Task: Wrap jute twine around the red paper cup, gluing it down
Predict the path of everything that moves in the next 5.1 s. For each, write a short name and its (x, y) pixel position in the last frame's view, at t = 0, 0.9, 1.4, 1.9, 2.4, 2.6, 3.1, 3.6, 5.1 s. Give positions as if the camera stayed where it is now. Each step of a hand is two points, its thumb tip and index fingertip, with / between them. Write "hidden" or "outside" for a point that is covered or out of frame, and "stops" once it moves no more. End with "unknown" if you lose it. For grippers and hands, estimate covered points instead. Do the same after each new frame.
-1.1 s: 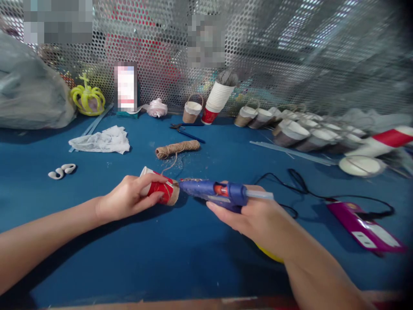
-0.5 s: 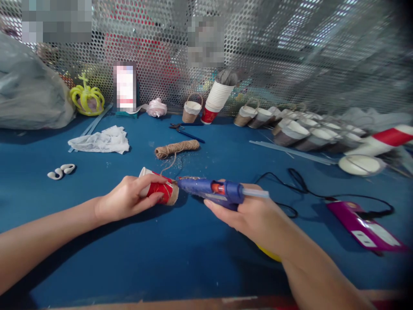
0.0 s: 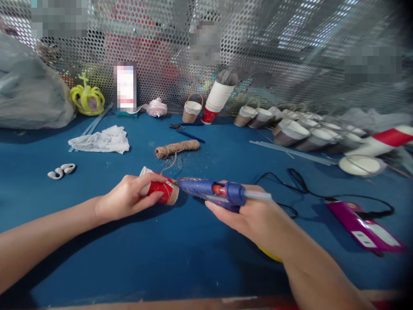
blue hot glue gun: (212, 190) (212, 200) (212, 189) (210, 185) (213, 185) (211, 183) (215, 188) (216, 199) (224, 164)
left hand: (160, 192)/(167, 180) (159, 190)/(165, 180) (160, 196)/(167, 185) (162, 198)/(168, 188) (162, 198)/(168, 189) (162, 200)/(168, 189) (162, 197)/(168, 188) (160, 195)/(166, 184) (159, 198)/(166, 189)
right hand: (212, 199)/(222, 210) (211, 208)/(224, 217) (213, 197)/(212, 206) (207, 196)/(226, 210) (207, 197)/(223, 208) (207, 195)/(220, 205) (211, 200)/(231, 214) (217, 207)/(227, 223) (160, 170)/(165, 184)

